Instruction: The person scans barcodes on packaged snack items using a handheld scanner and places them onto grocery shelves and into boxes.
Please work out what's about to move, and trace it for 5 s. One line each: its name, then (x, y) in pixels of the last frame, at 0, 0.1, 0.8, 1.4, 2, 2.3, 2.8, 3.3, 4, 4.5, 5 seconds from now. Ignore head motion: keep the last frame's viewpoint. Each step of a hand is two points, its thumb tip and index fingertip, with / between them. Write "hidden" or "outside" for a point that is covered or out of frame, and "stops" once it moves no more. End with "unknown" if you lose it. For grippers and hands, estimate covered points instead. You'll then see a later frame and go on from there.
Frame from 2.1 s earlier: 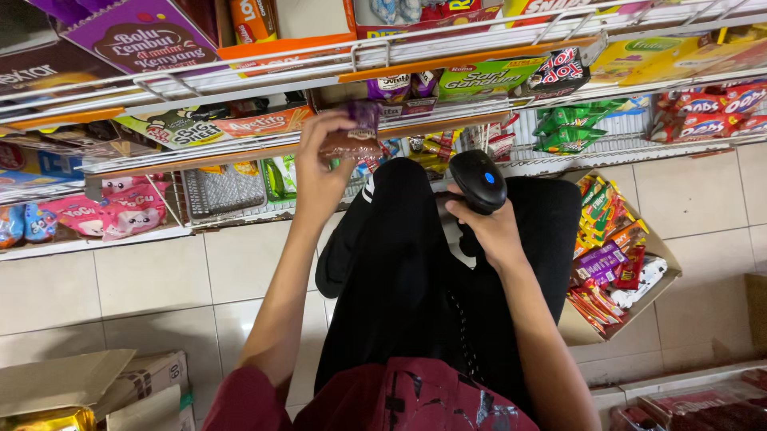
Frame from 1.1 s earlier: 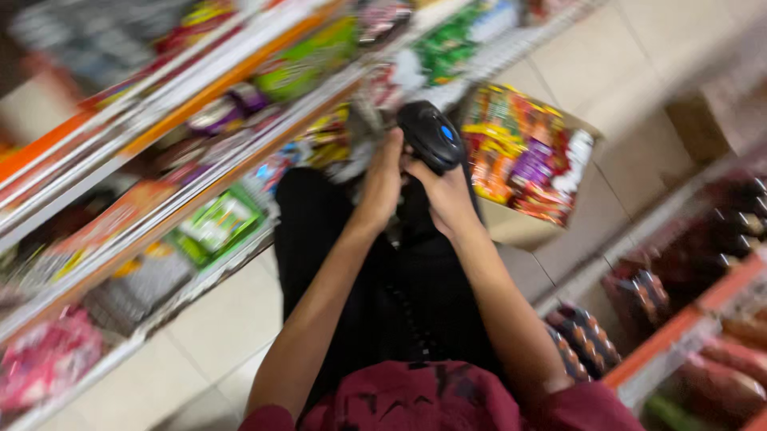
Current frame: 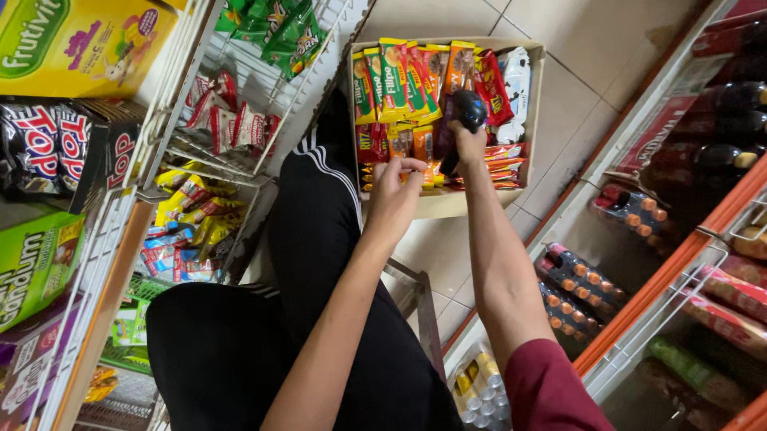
black handheld barcode scanner: (465, 115) (464, 113) (501, 118) (487, 95) (459, 225) (280, 358) outside (193, 410) (137, 427) (187, 387) (188, 388)
purple Bonita snack packet: (443, 135) (442, 134) (464, 126) (450, 130) (382, 255) (222, 405) outside outside outside outside outside
left hand: (418, 175)/(419, 168) (414, 174)/(418, 167) (398, 177)/(399, 175) (430, 183)/(433, 178) (389, 264)/(384, 228) (186, 421)/(175, 393) outside outside outside outside outside
right hand: (452, 123)/(455, 118) (451, 122)/(455, 115) (482, 118)/(488, 115) (468, 105)/(474, 101) (417, 249)/(421, 234) (245, 389)/(242, 372) outside (189, 421)/(186, 410) outside (194, 418)/(178, 394) (194, 416)/(187, 405)

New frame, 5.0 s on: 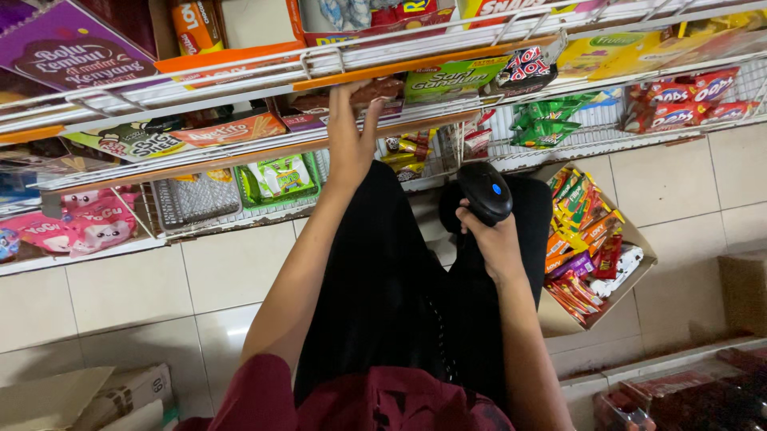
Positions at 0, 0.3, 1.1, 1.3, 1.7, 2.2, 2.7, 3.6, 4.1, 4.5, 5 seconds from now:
black handheld barcode scanner: (484, 194) (478, 194) (388, 159) (386, 161) (386, 162) (388, 162) (390, 163) (394, 168) (394, 168) (382, 158) (383, 157)
purple Bonita snack packet: (375, 92) (373, 91) (378, 94) (378, 94) (383, 93) (385, 92) (389, 87) (389, 86) (390, 87) stops
left hand: (380, 101)/(365, 81) (390, 99)/(364, 73) (393, 106)/(362, 74) (395, 101)/(365, 74) (394, 106)/(365, 76) (398, 94)/(376, 75) (401, 88)/(381, 71) (403, 76)/(390, 70) (402, 83)/(379, 68) (348, 135)/(341, 112) (337, 127)/(323, 87)
right hand: (458, 213)/(462, 204) (455, 214)/(459, 207) (400, 167)/(384, 131) (398, 171)/(388, 138) (398, 170)/(390, 144) (397, 171)/(387, 138) (399, 175)/(389, 144) (406, 182)/(390, 147) (404, 183)/(389, 150) (399, 173)/(395, 154) (405, 181)/(393, 148)

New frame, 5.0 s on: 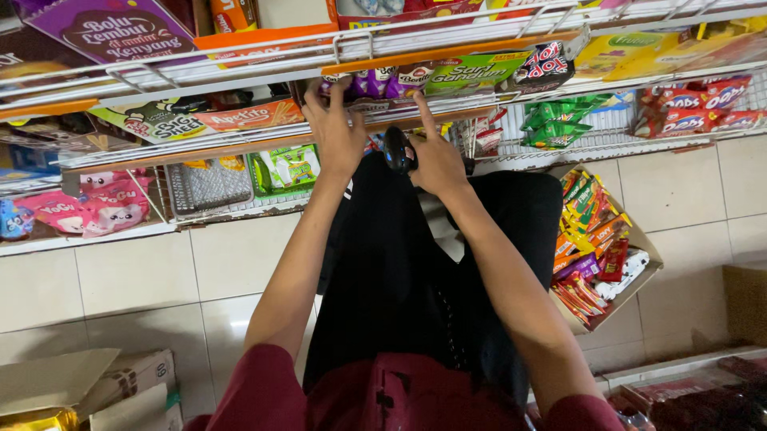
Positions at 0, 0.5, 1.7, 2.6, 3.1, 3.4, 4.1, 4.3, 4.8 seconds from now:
black handheld barcode scanner: (398, 150) (398, 151) (624, 208) (633, 239) (653, 245) (690, 252) (655, 252) (586, 249) (506, 234)
purple Bonita snack packet: (336, 84) (337, 87) (325, 99) stops
purple Bonita snack packet: (579, 269) (579, 269) (579, 269) (584, 255) (601, 259) (636, 234) (548, 203) (513, 192) (469, 204)
left hand: (354, 117)/(343, 76) (361, 114)/(355, 80) (581, 174)/(598, 179) (637, 217)/(640, 219) (628, 218)/(628, 223) (638, 236)/(647, 225) (579, 214)/(581, 190) (535, 199)/(535, 174) (460, 239)/(487, 230)
right hand: (419, 175)/(409, 141) (418, 175)/(412, 142) (592, 209)/(596, 203) (621, 241)/(635, 243) (642, 251)/(656, 243) (671, 257)/(686, 252) (620, 263)/(622, 257) (551, 257)/(556, 252) (498, 234)/(489, 230)

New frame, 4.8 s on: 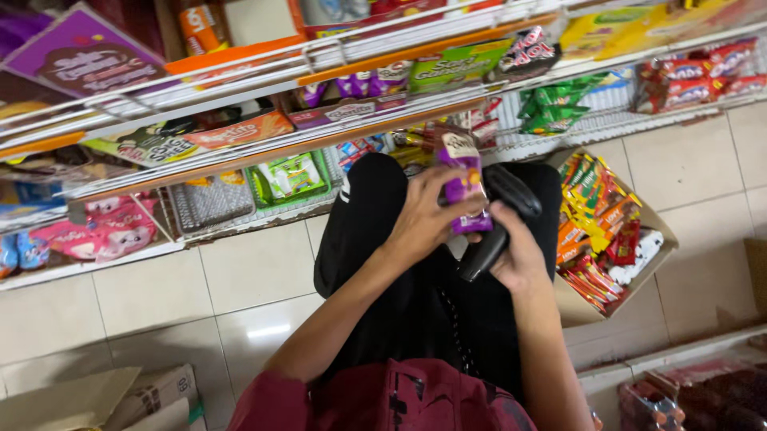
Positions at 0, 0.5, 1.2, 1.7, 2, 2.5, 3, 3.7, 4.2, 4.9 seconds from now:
black handheld barcode scanner: (503, 206) (457, 203) (436, 199) (436, 200) (437, 202) (492, 174) (645, 259) (641, 234) (612, 247) (720, 239)
purple Bonita snack packet: (463, 180) (404, 208) (304, 124) (296, 107) (310, 100) (316, 107) hidden hidden hidden hidden
red wafer bar packet: hidden hidden hidden hidden hidden hidden hidden hidden (609, 272) (639, 183)
left hand: (456, 215)/(482, 201) (376, 192)/(381, 174) (314, 145)/(303, 109) (316, 111)/(281, 95) (317, 95)/(299, 90) (451, 171)/(471, 180) (643, 205)/(646, 205) (641, 217)/(639, 218) (624, 215)/(620, 217) (624, 207)/(654, 160)
right hand: (495, 206)/(486, 203) (431, 244)/(437, 203) (418, 231)/(427, 219) (420, 229)/(427, 222) (421, 228)/(425, 219) (464, 191)/(471, 174) (625, 252)/(624, 249) (628, 240)/(636, 238) (612, 267)/(621, 253) (681, 236)/(695, 231)

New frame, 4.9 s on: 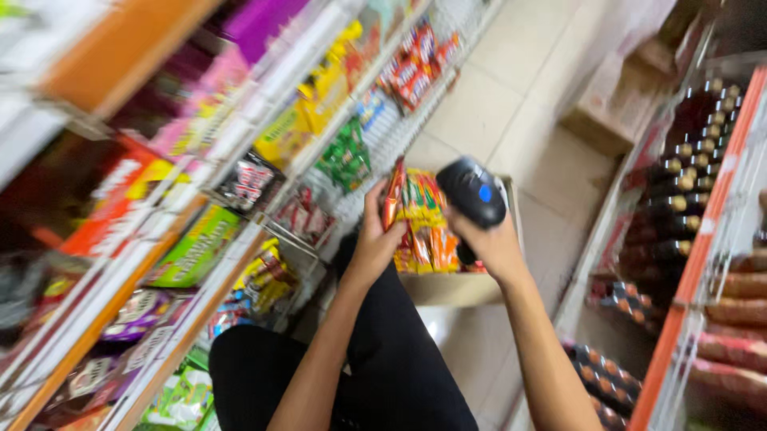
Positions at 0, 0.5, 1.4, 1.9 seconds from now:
black handheld barcode scanner: (471, 195) (394, 258) (469, 201) (502, 55)
red wafer bar packet: (392, 195) (319, 246) (405, 219) (423, 52)
left hand: (402, 218)/(382, 175) (317, 263)/(329, 222) (403, 243)/(402, 196) (400, 77)/(388, 57)
right hand: (447, 214)/(455, 200) (407, 278)/(399, 252) (444, 197)/(451, 194) (472, 51)/(478, 43)

